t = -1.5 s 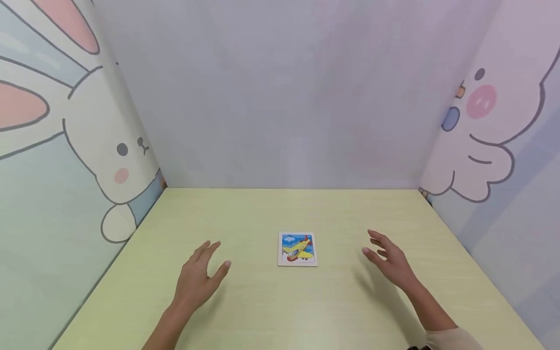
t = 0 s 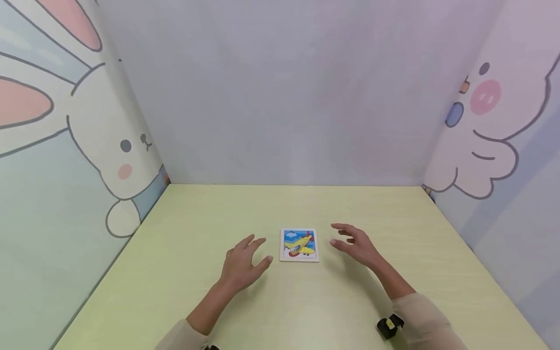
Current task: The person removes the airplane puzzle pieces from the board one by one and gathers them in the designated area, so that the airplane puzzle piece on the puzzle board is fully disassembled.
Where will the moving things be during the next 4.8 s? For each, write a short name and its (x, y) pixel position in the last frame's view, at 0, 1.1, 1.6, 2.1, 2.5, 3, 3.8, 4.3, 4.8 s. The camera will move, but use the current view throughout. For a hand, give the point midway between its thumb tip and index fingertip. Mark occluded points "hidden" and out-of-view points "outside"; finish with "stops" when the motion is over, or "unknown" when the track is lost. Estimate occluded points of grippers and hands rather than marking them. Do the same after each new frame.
left hand: (266, 252) (297, 258) (302, 259) stops
right hand: (333, 235) (312, 228) (303, 226) (296, 226) (290, 231) stops

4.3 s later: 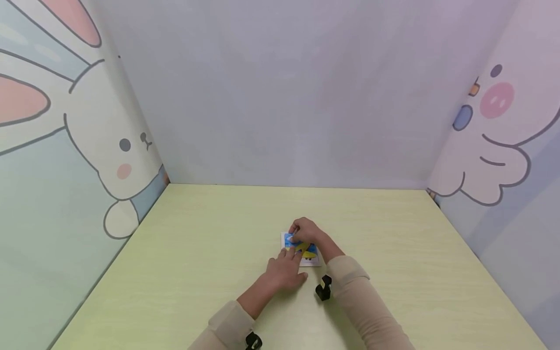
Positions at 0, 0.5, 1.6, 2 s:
blue puzzle piece with white cloud: (289, 237) (290, 237) (297, 232) (305, 232)
right hand: (290, 240) (291, 238) (298, 232) (306, 232)

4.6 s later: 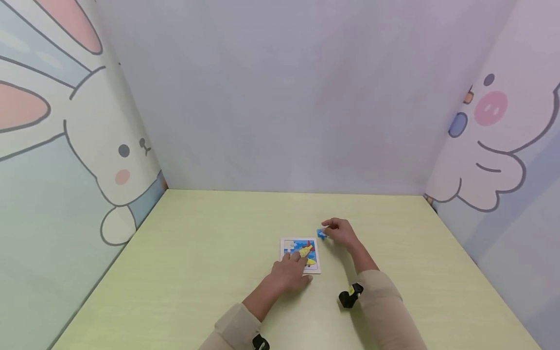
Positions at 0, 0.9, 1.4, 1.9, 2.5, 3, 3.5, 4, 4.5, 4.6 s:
right hand: (325, 229) (308, 235) (300, 241) (298, 244) (298, 245) (299, 245) (299, 244) (300, 242) (302, 239) (304, 240)

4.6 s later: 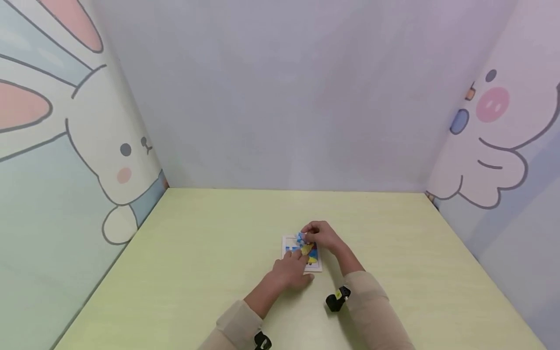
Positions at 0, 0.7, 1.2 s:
blue sky puzzle piece: (301, 238) (315, 237) (327, 234)
right hand: (305, 238) (319, 237) (331, 235)

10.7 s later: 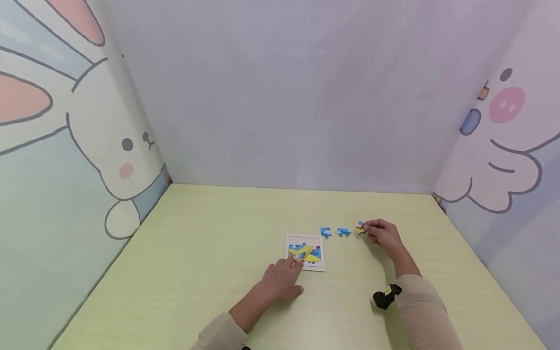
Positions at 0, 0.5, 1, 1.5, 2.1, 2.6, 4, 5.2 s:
right hand: (369, 227) (368, 227) (369, 227) (367, 230) (366, 234) (369, 233) (304, 240) (293, 253)

